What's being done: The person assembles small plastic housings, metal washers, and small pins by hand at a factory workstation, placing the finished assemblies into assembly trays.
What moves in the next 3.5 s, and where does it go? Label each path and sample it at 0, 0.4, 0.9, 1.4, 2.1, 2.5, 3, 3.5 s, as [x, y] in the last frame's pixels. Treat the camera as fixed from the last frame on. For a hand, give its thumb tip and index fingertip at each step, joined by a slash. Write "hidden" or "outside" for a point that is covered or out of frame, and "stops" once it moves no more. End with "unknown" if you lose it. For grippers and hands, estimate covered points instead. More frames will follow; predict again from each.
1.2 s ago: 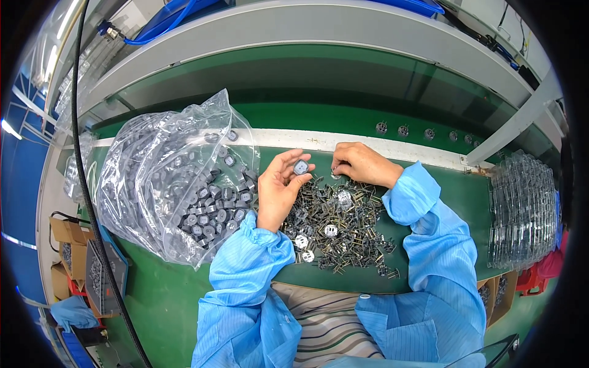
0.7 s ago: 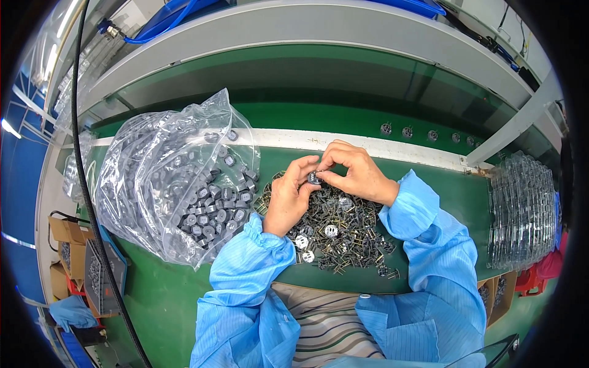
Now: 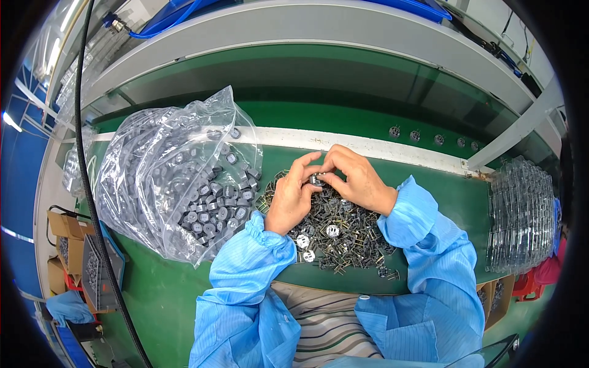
round gray plastic housing: [316, 180] [356, 129] [392, 128] stops
round gray plastic housing: hidden hidden hidden [264, 141] [305, 181] [305, 183] stops
handful of gray plastic housings: hidden hidden hidden [260, 180] [294, 218] [299, 226] stops
small metal pin insert: hidden hidden hidden [332, 162] [318, 171] [319, 177] stops
left hand: [309, 186]/[315, 152] [285, 168]/[271, 144] [258, 170]/[257, 152] [257, 160]/[263, 134] [306, 167]/[312, 188] [305, 166]/[318, 176] [307, 168]/[315, 185] [309, 168]/[311, 190]
right hand: [324, 177]/[329, 169] [357, 129]/[356, 123] [336, 168]/[336, 160] [339, 170]/[343, 166] [327, 171]/[331, 165] [327, 179]/[333, 172] stops

